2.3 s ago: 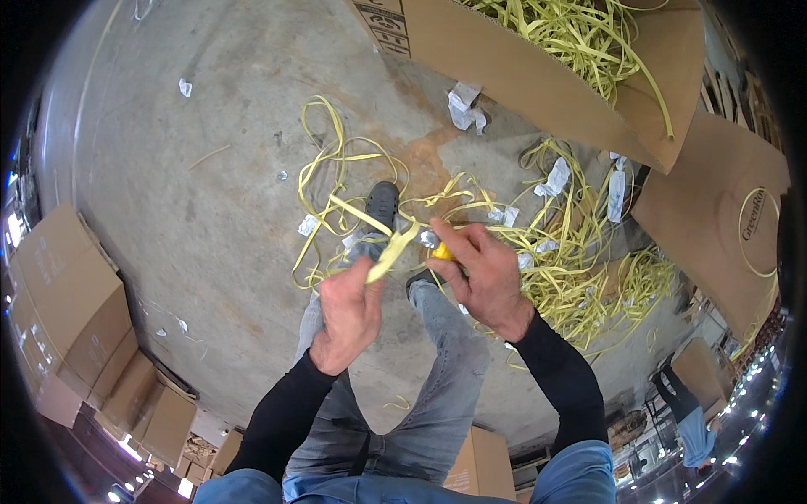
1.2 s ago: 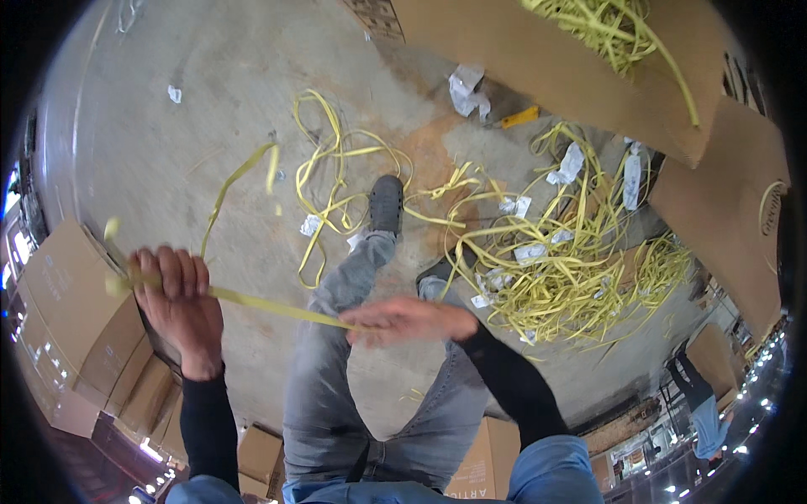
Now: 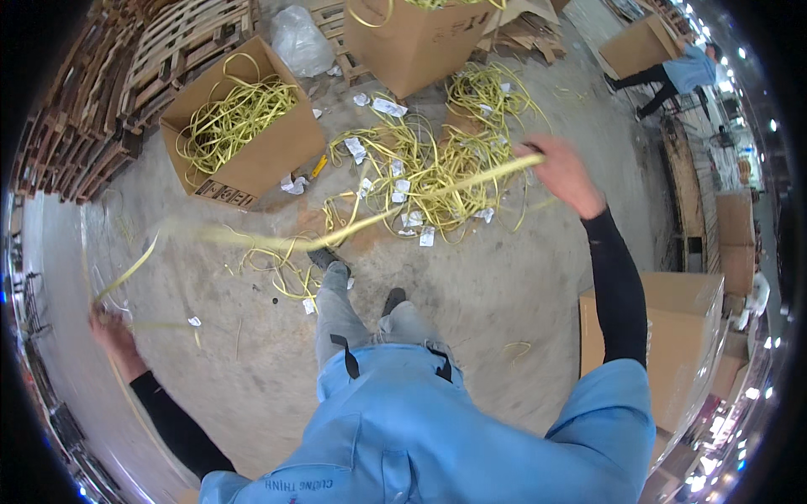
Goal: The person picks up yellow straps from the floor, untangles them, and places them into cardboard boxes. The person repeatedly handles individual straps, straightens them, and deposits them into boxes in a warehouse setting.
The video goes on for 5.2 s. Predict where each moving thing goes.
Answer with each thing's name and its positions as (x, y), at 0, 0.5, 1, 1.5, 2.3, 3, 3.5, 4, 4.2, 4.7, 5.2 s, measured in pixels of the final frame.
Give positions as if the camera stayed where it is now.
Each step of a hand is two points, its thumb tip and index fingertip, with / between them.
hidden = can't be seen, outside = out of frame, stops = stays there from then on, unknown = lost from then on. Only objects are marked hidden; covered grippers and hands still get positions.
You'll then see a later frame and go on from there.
long yellow strap: (322, 242) (287, 42) (345, 112) (437, 127) (321, 40) (294, 317) (221, 468) (149, 398) (151, 411) (253, 363) (267, 356)
long yellow strap: (284, 267) (284, 267) (284, 267) (284, 267) (284, 267) (284, 267) (284, 267) (284, 267) (284, 267) (284, 267) (306, 276)
left hand: (100, 315)/(97, 308) (58, 308)/(50, 284) (131, 146)/(114, 66) (33, 314)/(25, 308) unknown
right hand: (520, 158)/(519, 149) (620, 127)/(613, 106) (483, 110)/(469, 75) (663, 119)/(663, 121) (590, 10)/(586, 6) (548, 119)/(546, 112) (390, 123)/(386, 119) (76, 307)/(73, 297) (145, 378)/(143, 372) (298, 305)/(309, 296) (317, 308)/(326, 312)

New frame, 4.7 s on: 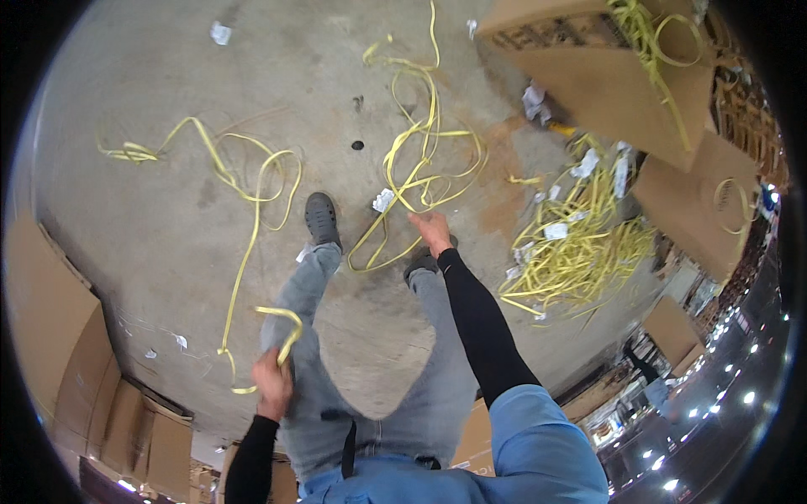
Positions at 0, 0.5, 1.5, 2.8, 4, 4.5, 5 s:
long yellow strap: (256, 214) (270, 201) outside (64, 242) hidden hidden hidden
long yellow strap: (422, 161) (411, 162) (619, 367) hidden hidden hidden hidden
left hand: (274, 353)/(270, 361) (251, 367)/(253, 374) outside unknown
right hand: (401, 212)/(415, 211) (384, 208)/(383, 219) (748, 400)/(750, 399) unknown

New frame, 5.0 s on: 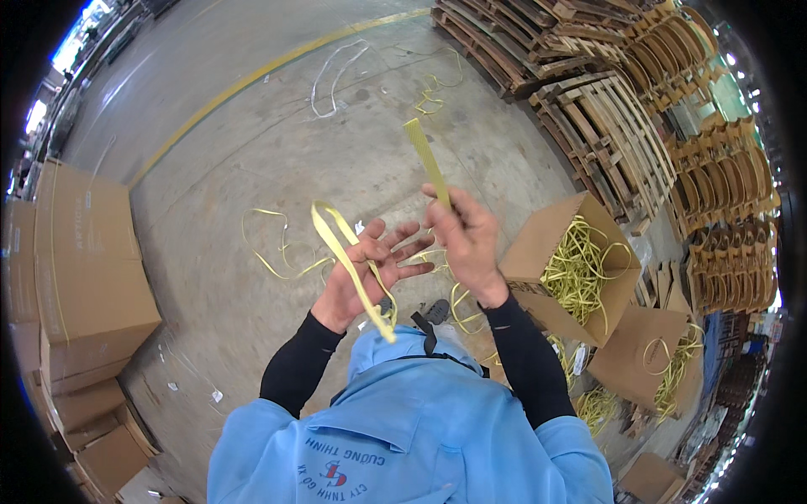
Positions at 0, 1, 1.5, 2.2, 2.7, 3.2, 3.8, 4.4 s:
long yellow strap: (340, 252) (349, 271) (365, 265) (391, 271) (469, 288) (456, 287) (493, 230) (488, 300)
long yellow strap: (441, 258) (419, 257) (440, 254) (465, 276) (543, 285) (507, 243) (498, 250) (509, 305)
left hand: (388, 259)/(390, 230) (404, 224)/(432, 220) (450, 239)/(472, 229) (485, 268)/(498, 257) (456, 415)/(452, 372) (469, 270)/(472, 258) (504, 267)/(489, 255) (486, 399)/(474, 363)
right hand: (430, 209)/(421, 186) (412, 275)/(421, 272) (444, 269)/(434, 260) (468, 290)/(452, 308) (453, 365)/(425, 351) (518, 258)/(505, 247) (503, 264)/(506, 239) (509, 296)/(495, 294)

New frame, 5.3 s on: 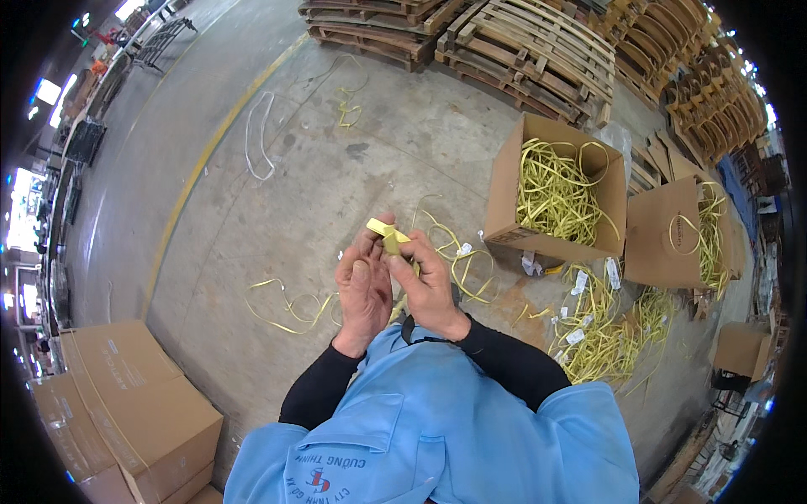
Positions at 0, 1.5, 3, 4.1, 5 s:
long yellow strap: (385, 233) (420, 280) (430, 304) (473, 248) (449, 423)
long yellow strap: (395, 244) (432, 282) (483, 248) (475, 283) (496, 311)
left hand: (356, 263)/(376, 232) (407, 293)/(402, 292) (414, 328)/(406, 336) (387, 186)/(393, 177) (367, 431)/(418, 451)
right hand: (390, 262)/(386, 255) (433, 296)/(443, 286) (478, 301)/(475, 287) (482, 186)/(463, 192) (537, 431)/(484, 409)

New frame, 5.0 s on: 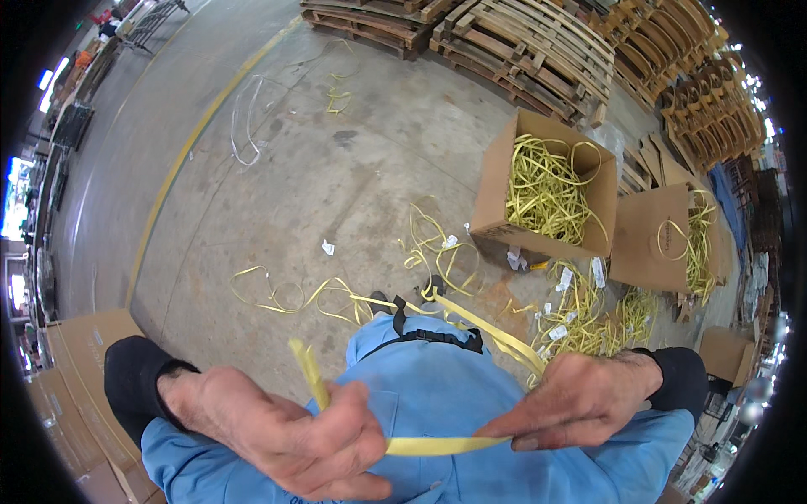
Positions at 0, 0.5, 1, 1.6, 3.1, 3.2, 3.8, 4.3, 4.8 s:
long yellow strap: (441, 446) (533, 83) (444, 192) (457, 286) (571, 315) (571, 295) (671, 268) (699, 237) (707, 221)
long yellow strap: (492, 335) (477, 259) (445, 226) (462, 311) (632, 370) (641, 372) (700, 275) (754, 349) (732, 230)
left hand: (359, 449)/(412, 474) (486, 323)/(455, 186) (258, 220)/(260, 216) (434, 223)/(430, 219) (378, 208)/(376, 200) (424, 219)/(422, 214) (671, 170)/(656, 153) (422, 65)/(407, 69) (647, 118)/(638, 123)
right hand: (528, 455)/(477, 434) (565, 150)/(531, 140) (766, 293)/(769, 282) (480, 255)/(495, 204) (687, 381)/(687, 372) (688, 373)/(688, 364) (760, 262)/(764, 251) unknown

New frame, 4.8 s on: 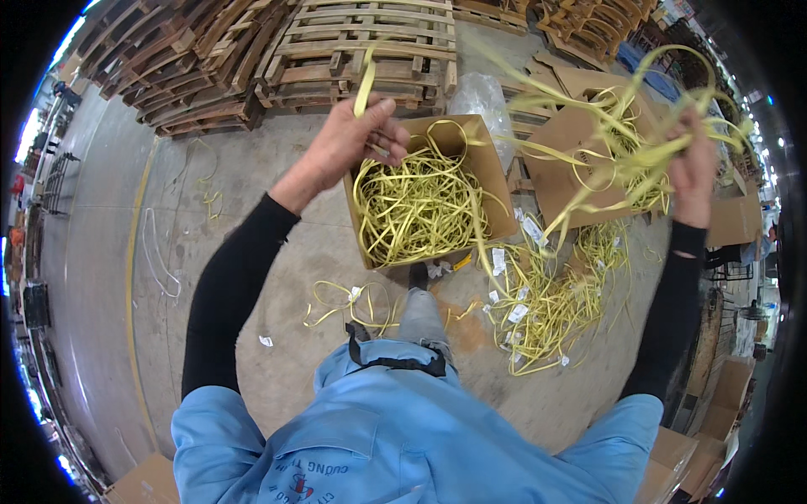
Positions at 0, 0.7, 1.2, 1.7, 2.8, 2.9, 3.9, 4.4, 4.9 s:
long yellow strap: (605, 157) (419, 201) hidden hidden hidden hidden hidden hidden hidden
long yellow strap: (656, 145) (432, 205) hidden hidden hidden hidden hidden hidden hidden
yellow strap with white label: hidden hidden hidden hidden (558, 359) (558, 359) (607, 349) (663, 396) (631, 384)
left hand: (390, 105)/(391, 116) (410, 261)/(401, 258) (353, 260)/(340, 264) (361, 277)/(352, 278) (401, 371)/(387, 363) (409, 371)/(395, 364) (580, 335)/(582, 335) (664, 413)/(677, 394) (630, 395)/(637, 382)
right hand: (692, 110)/(684, 110) (437, 250)/(444, 244) (489, 245)/(487, 247) (494, 320)/(492, 319) (517, 383)/(520, 391) (520, 379)/(522, 389) (533, 398)/(526, 390) (643, 406)/(648, 396) (623, 388)/(628, 385)

